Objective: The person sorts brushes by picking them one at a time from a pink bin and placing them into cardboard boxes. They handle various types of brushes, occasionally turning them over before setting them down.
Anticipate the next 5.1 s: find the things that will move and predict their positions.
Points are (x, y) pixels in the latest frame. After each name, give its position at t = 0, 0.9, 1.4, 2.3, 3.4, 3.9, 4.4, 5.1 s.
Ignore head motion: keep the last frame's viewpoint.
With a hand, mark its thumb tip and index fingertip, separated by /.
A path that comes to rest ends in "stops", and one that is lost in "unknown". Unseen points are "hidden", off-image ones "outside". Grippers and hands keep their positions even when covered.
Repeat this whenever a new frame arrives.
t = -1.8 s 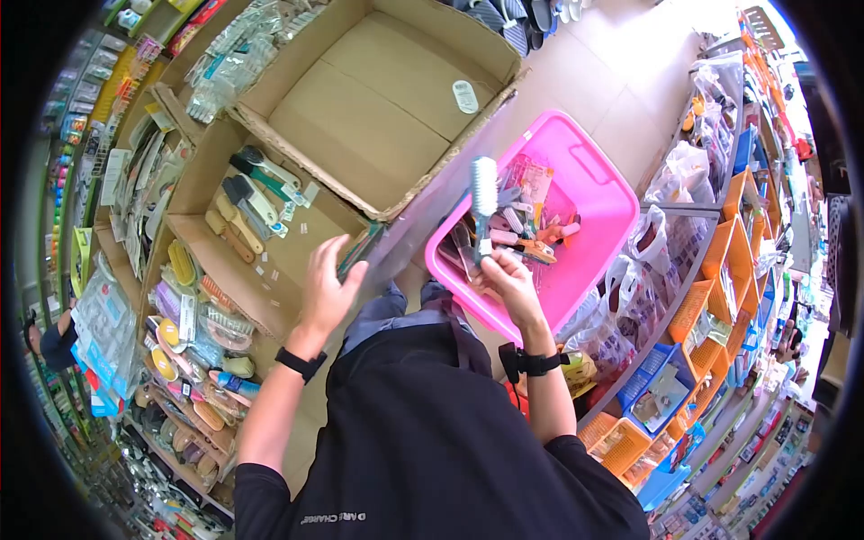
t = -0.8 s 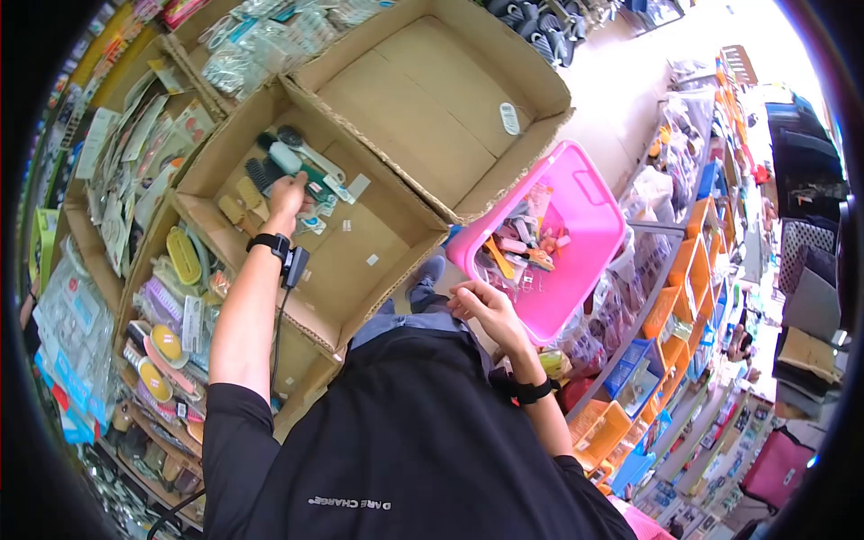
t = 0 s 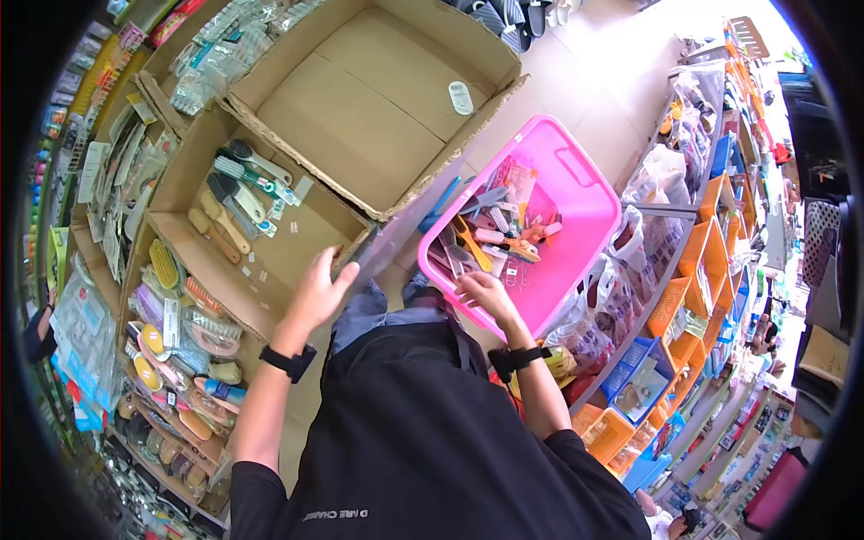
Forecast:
brown wooden brush with white bristles: (521, 248) (517, 244) (503, 230) (227, 212) (219, 230) stops
teal scrub brush with white bristles: hidden hidden hidden hidden hidden (503, 229) (507, 231) (477, 224)
left hand: (354, 266)/(337, 248) (358, 268)/(342, 244) (356, 271)/(340, 246) (237, 218)/(244, 223) (373, 262)/(345, 248) (368, 254)/(346, 248) (368, 252)/(347, 247) (371, 253)/(343, 229)
right hand: (466, 278)/(459, 282) (517, 240)/(513, 242) (518, 260)/(510, 260) (376, 286)/(373, 282) (501, 260)/(495, 258) (527, 266)/(527, 260) (522, 261)/(530, 261) (503, 276)/(487, 286)

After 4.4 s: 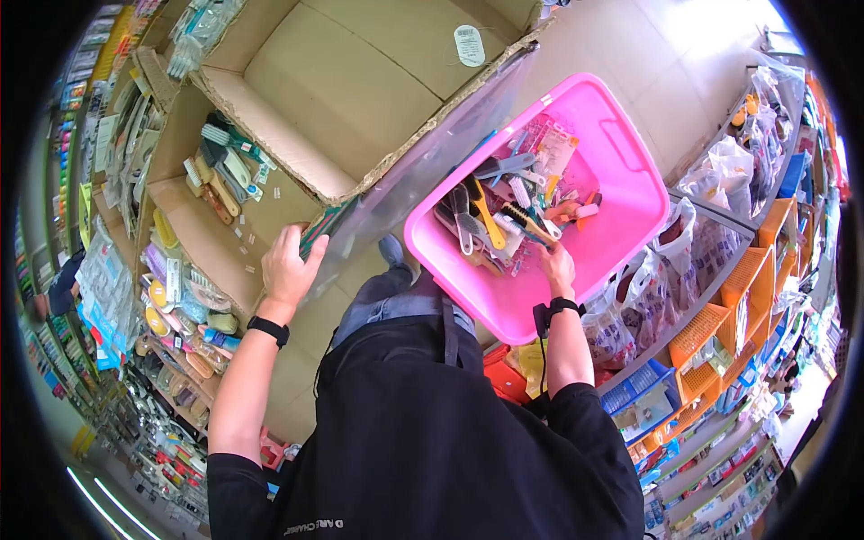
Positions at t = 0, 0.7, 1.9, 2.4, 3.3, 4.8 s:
teal scrub brush with white bristles: (529, 207) (441, 224) (209, 165) (199, 168) stops
cream brush with black bristles: (528, 224) (528, 224) (528, 224) (528, 224) (526, 229) (216, 191)
left hand: (325, 238)/(307, 229) (310, 249)/(290, 216) (214, 166)/(220, 178) (284, 233)/(278, 206) (326, 236)/(304, 212) (223, 201)/(235, 206)
right hand: (539, 247)/(550, 246) (460, 300)/(442, 303) (310, 319)/(314, 307) (403, 276)/(399, 274) (546, 249)/(554, 245) (286, 287)/(296, 273)

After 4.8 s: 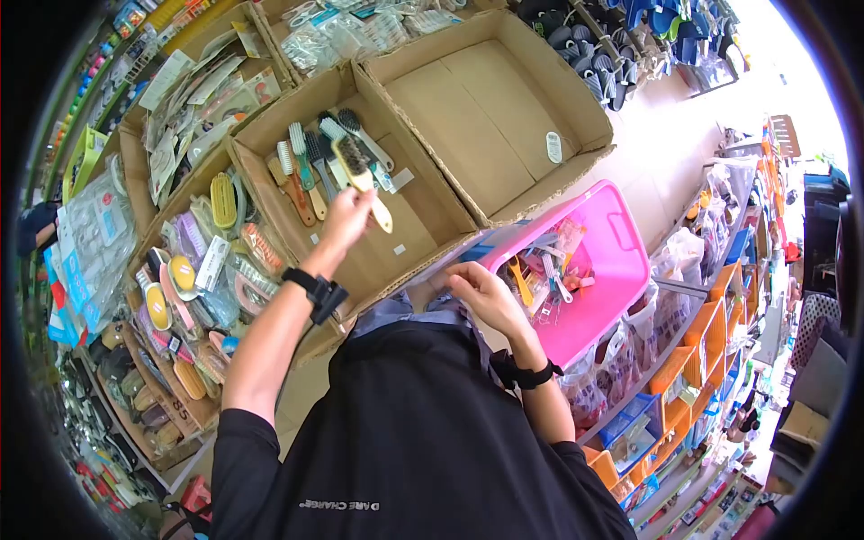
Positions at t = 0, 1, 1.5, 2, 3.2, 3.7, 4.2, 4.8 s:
cream brush with black bristles: (360, 180) (321, 164) stops
teal scrub brush with white bristles: (549, 272) (549, 272) (549, 272) (552, 272) (561, 250) (380, 209) (362, 137) (373, 123)
left hand: (374, 191)/(374, 202) (393, 207)/(387, 208) (462, 254)/(441, 244) (460, 250)/(443, 246) (499, 277)/(487, 255) (394, 219)/(397, 234) (365, 147)/(368, 153) (411, 179)/(405, 175)
right hand: (454, 280)/(452, 274) (536, 296)/(530, 293) (554, 296)/(555, 290) (553, 286)/(558, 289) (563, 289)/(559, 284) (445, 289)/(442, 283) (492, 294)/(486, 291) (529, 289)/(518, 289)

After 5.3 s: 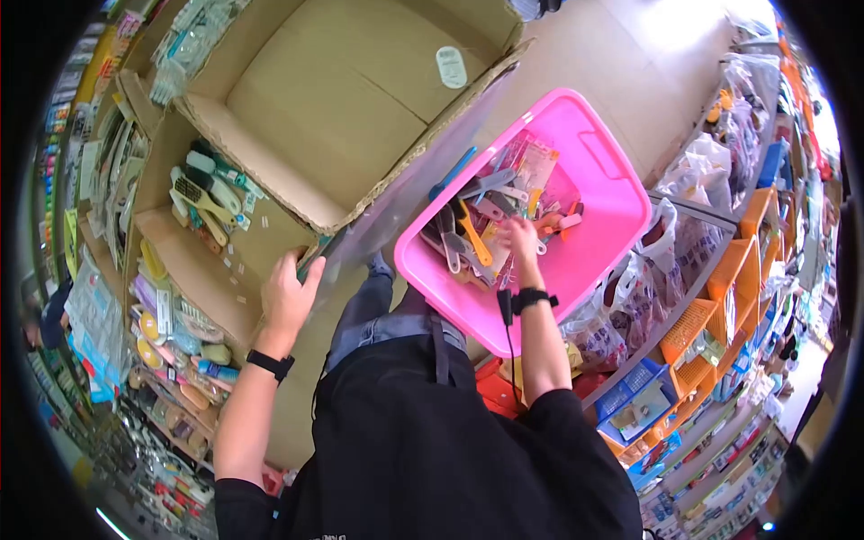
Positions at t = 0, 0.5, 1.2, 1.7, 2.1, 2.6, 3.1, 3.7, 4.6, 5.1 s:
light blue brush with dark bristles: (487, 184) (491, 182) (491, 231) (305, 271) (206, 230) (189, 212) (190, 208) (200, 210) stops
left hand: (321, 262)/(304, 252) (317, 255)/(302, 249) (318, 262)/(304, 250) (293, 311)/(307, 292) (206, 243)/(216, 242) (198, 226)/(198, 216) (177, 215)/(193, 215) (308, 272)/(299, 257) (315, 259)/(297, 259) (315, 260)/(298, 259)
right hand: (508, 221)/(509, 214) (498, 177)/(501, 183) (496, 272)/(491, 263) (310, 334)/(311, 313) (258, 306)/(262, 296) (291, 288)/(297, 280) (325, 284)/(327, 276) (440, 276)/(432, 273) (482, 262)/(489, 269) (485, 254)/(484, 261)

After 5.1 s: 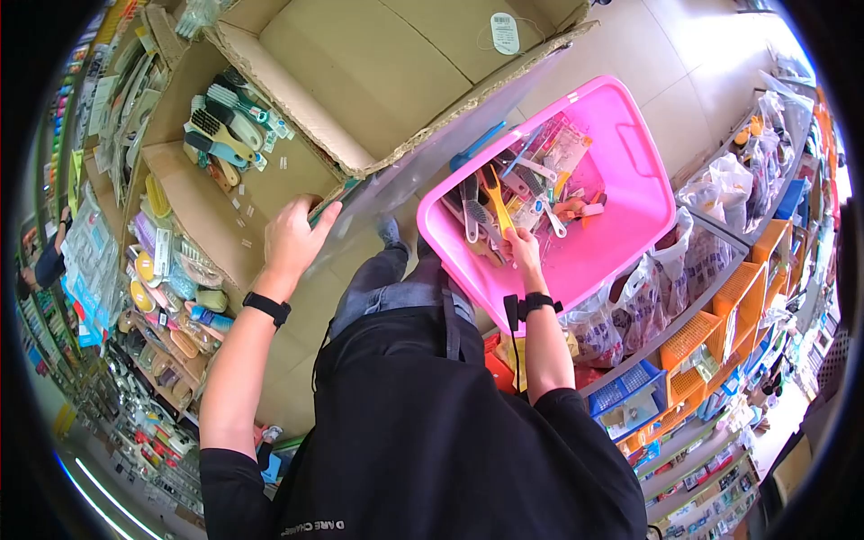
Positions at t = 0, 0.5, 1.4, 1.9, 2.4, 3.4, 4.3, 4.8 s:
yellow brush with black bristles: (497, 201) (496, 194) (228, 109) (241, 82) stops
gray oval-headed brush with tag: (486, 224) (486, 224) (486, 224) (486, 224) (486, 224) (477, 221) (314, 206) (234, 179)
left hand: (338, 205)/(317, 203) (331, 230)/(310, 190) (245, 112)/(255, 120) (248, 103)/(253, 109) (328, 223)/(313, 208) (333, 213)/(315, 206) (328, 252)/(346, 246) (240, 190)/(247, 192)
right hand: (507, 227)/(505, 234) (494, 276)/(484, 273) (357, 281)/(361, 272) (417, 291)/(412, 285) (505, 258)/(502, 258) (500, 247)/(497, 254) (364, 280)/(367, 279) (297, 250)/(309, 246)

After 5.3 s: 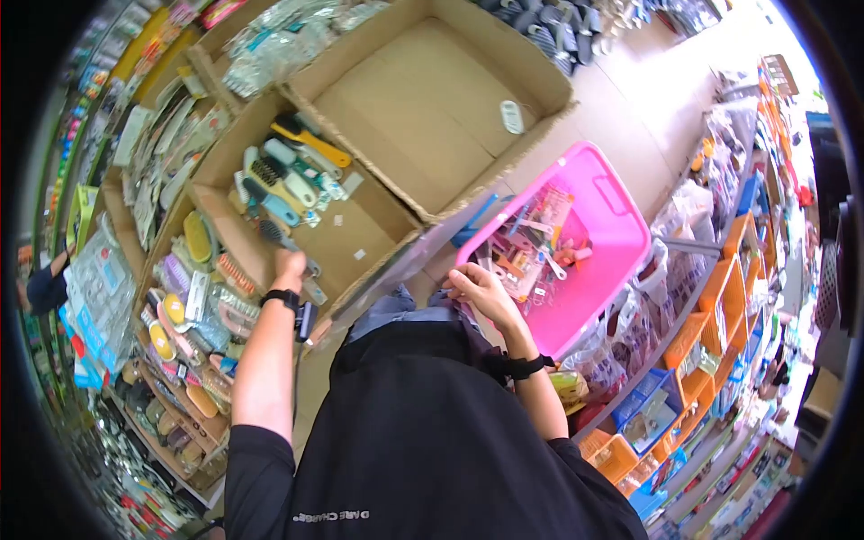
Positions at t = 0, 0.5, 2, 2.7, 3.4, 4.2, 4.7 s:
white brush with dark gray bristles: (485, 266) (485, 266) (525, 252) (310, 240) (295, 241) (330, 229) (330, 229)
left hand: (298, 254)/(301, 249) (418, 251)/(390, 236) (418, 259)/(393, 234) (313, 236)/(322, 242) (298, 242)/(295, 239) (411, 265)/(379, 250) (412, 266)/(379, 252)
right hand: (454, 273)/(449, 277) (514, 288)/(510, 291) (524, 286)/(519, 283) (379, 294)/(382, 274) (480, 301)/(477, 295) (521, 277)/(520, 276) (514, 272)/(510, 275)

